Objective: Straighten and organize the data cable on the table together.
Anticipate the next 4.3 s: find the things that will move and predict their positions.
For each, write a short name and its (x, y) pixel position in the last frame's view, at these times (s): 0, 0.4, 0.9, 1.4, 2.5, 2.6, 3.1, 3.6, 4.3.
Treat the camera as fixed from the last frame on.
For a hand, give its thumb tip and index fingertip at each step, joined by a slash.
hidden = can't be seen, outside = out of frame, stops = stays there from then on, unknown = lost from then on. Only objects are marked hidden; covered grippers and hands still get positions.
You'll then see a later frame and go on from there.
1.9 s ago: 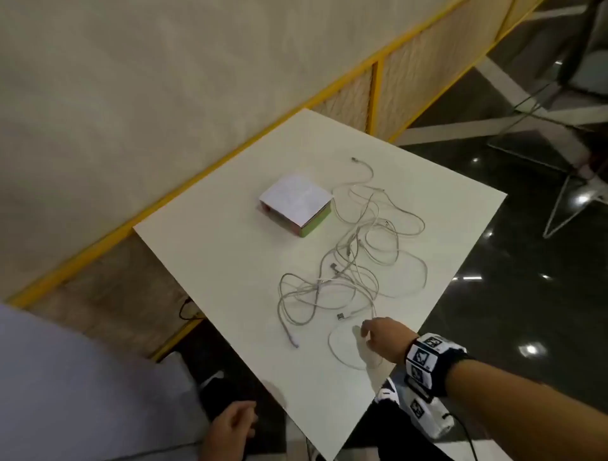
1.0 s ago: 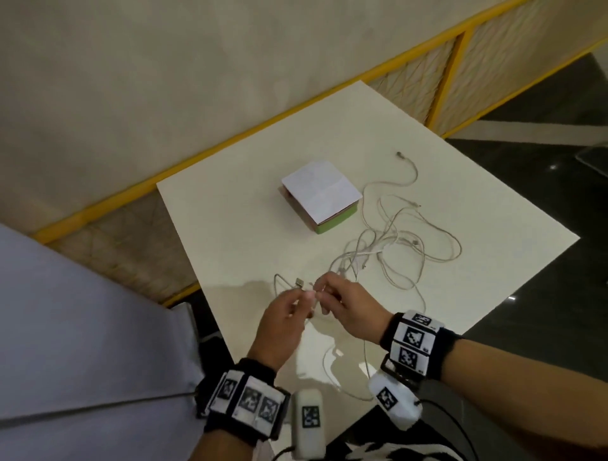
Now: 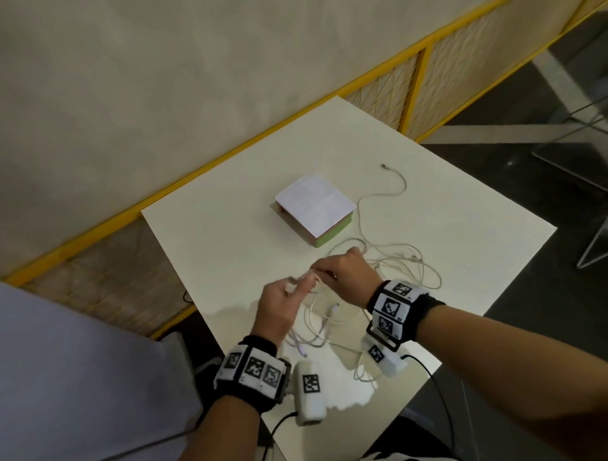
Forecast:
bunch of white data cables: (366, 259) (334, 296) (327, 275) (327, 274) (323, 275) (323, 277) (321, 272) (319, 279) (352, 277)
left hand: (307, 271)/(314, 290) (310, 279)/(315, 296) (194, 268)/(207, 272) (202, 271)/(217, 272) (204, 321)/(218, 325) (203, 333)/(218, 337) (234, 314)/(247, 316) (174, 318)/(180, 326) (206, 349)/(209, 366)
right hand: (313, 270)/(315, 277) (331, 285)/(323, 278) (388, 263)/(389, 270) (382, 235)/(384, 244) (353, 211)/(354, 214) (369, 198)/(366, 199) (383, 216)/(369, 184) (339, 279)/(354, 285) (456, 207)/(470, 222)

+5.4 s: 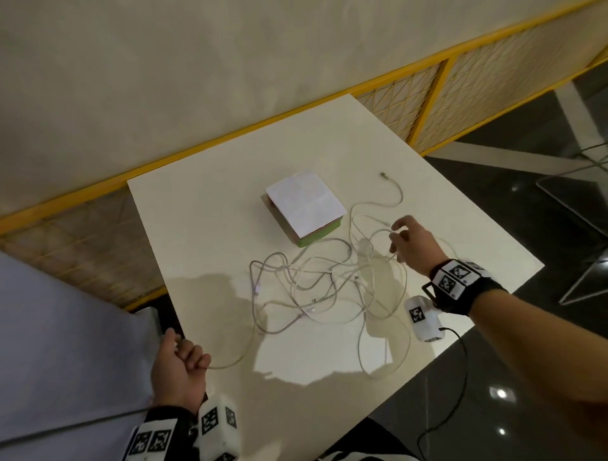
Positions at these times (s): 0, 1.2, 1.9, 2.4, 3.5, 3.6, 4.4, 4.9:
bunch of white data cables: (323, 287) (270, 283) (290, 270) (285, 288) (328, 293) (325, 294) (332, 299) (330, 299)
left hand: (175, 331)/(177, 346) (182, 277)/(198, 284) (256, 279)/(267, 277) (113, 265)/(137, 284) (155, 308)/(162, 320) (177, 332)/(172, 321) (151, 293)/(167, 302) (177, 290)/(197, 295)
right hand: (393, 234)/(394, 234) (253, 319)/(272, 324) (252, 292)/(243, 289) (346, 282)/(367, 290) (416, 276)/(417, 275) (418, 288)/(414, 277) (393, 288)/(394, 290) (384, 294)/(392, 293)

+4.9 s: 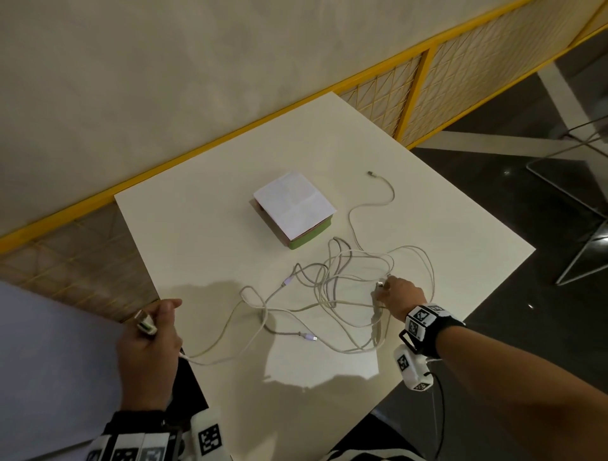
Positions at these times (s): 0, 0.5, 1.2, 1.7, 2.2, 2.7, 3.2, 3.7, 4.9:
bunch of white data cables: (323, 299) (312, 294) (317, 278) (296, 293) (319, 287) (321, 285) (304, 296) (253, 312) (212, 306)
left hand: (165, 303)/(185, 308) (185, 284)/(199, 287) (217, 277)/(244, 281) (131, 280)/(137, 312) (173, 272)/(161, 308) (186, 269)/(178, 301) (215, 242)/(238, 258) (194, 263)/(203, 273) (138, 275)/(119, 305)
right hand: (378, 290)/(386, 288) (358, 233)/(356, 240) (238, 302)/(255, 311) (365, 267)/(375, 268) (380, 201)/(390, 198) (379, 191)/(376, 198) (315, 199)/(318, 224) (265, 310)/(276, 306) (210, 328)/(191, 266)

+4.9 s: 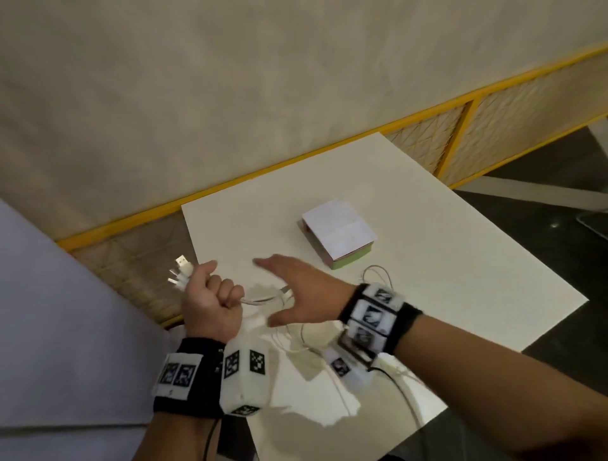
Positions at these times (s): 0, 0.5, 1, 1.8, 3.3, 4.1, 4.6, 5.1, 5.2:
bunch of white data cables: (271, 302) (274, 288) (315, 274) (321, 275) (294, 290) (288, 272) (309, 271) (331, 270) (337, 272)
right hand: (268, 320)/(256, 266) (347, 281)/(369, 281) (359, 267)/(369, 275) (349, 293)/(359, 295) (319, 307)/(318, 256) (333, 285)/(355, 282) (389, 266)/(413, 283) (424, 248)/(444, 269) (441, 250)/(452, 269)

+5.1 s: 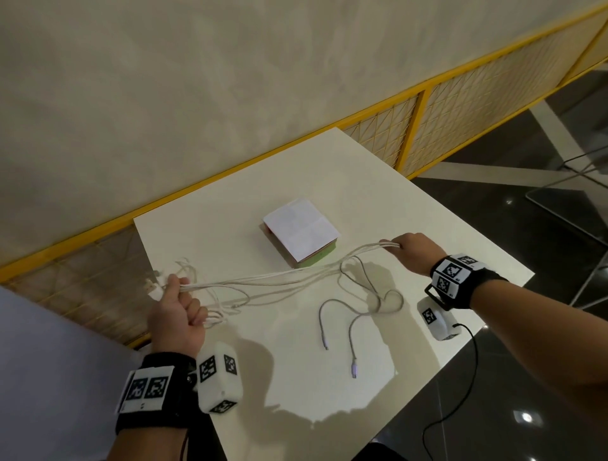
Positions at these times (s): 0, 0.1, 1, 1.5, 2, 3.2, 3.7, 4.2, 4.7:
bunch of white data cables: (290, 276) (298, 276) (320, 316) (300, 321) (324, 307) (295, 307) (288, 296) (262, 314) (302, 299)
left hand: (175, 275)/(185, 284) (199, 284)/(205, 292) (192, 336)/(191, 365) (174, 317)/(174, 347) (253, 300)/(241, 310) (143, 284)/(132, 312) (97, 291)/(89, 323) (139, 291)/(125, 323) (171, 305)/(148, 326)
right hand: (382, 243)/(402, 261) (398, 242)/(411, 260) (379, 346)/(354, 343) (332, 339)/(335, 343) (251, 297)/(258, 306) (402, 278)/(419, 290) (424, 237)/(433, 243) (332, 280)/(322, 239) (192, 338)/(199, 336)

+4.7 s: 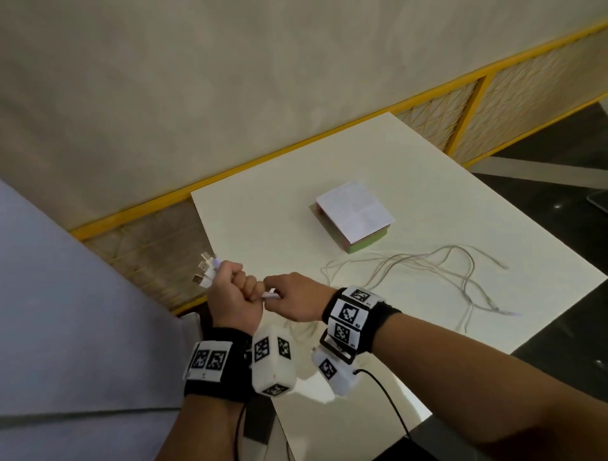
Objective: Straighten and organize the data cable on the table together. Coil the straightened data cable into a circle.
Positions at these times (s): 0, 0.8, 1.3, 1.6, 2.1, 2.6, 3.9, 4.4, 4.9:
bunch of white data cables: (371, 276) (360, 290) (351, 292) (356, 297) (361, 274) (363, 267) (352, 277) (336, 274) (337, 277)
left hand: (244, 270)/(229, 286) (245, 258)/(261, 266) (338, 272)/(353, 283) (304, 268)/(309, 271) (273, 247)/(300, 251) (352, 265)/(368, 272) (280, 248)/(278, 253) (298, 248)/(299, 256) (302, 249)/(305, 263)
right hand: (263, 303)/(267, 302) (361, 292)/(378, 307) (355, 294)/(363, 301) (361, 302)/(376, 313) (396, 277)/(406, 291) (379, 269)/(387, 281) (455, 303)/(460, 287) (332, 294)/(329, 255) (335, 285)/(350, 289)

